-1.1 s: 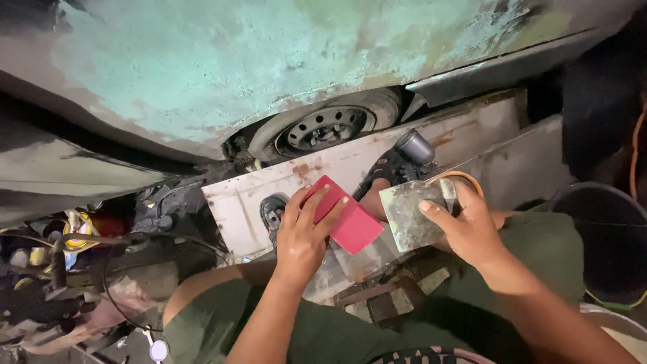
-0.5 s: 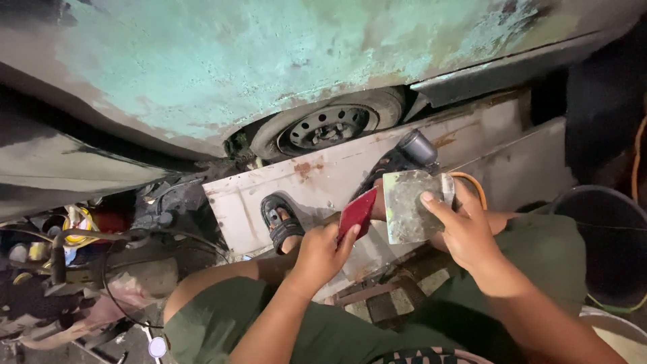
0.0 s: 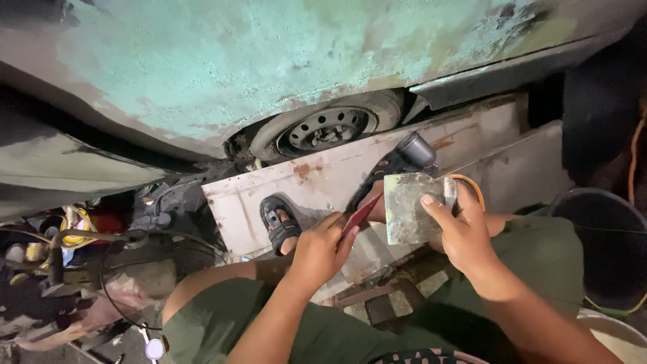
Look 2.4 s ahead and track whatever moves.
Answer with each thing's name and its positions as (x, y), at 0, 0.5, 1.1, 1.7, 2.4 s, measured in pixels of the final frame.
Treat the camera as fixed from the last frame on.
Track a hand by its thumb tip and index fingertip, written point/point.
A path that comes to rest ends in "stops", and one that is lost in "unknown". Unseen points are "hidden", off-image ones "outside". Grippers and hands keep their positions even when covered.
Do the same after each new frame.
red plastic spreader: (361, 214) (362, 220) (356, 224) (315, 188) (319, 169)
metal putty scraper: (418, 208) (414, 219) (405, 232) (476, 146) (500, 58)
left hand: (359, 230)/(350, 225) (345, 230)/(354, 217) (344, 233)/(352, 222) (316, 191)/(308, 181) (320, 170)/(309, 164)
right hand: (426, 201)/(431, 191) (417, 208)/(424, 192) (416, 218)/(415, 213) (479, 136)/(483, 136) (504, 54)/(516, 57)

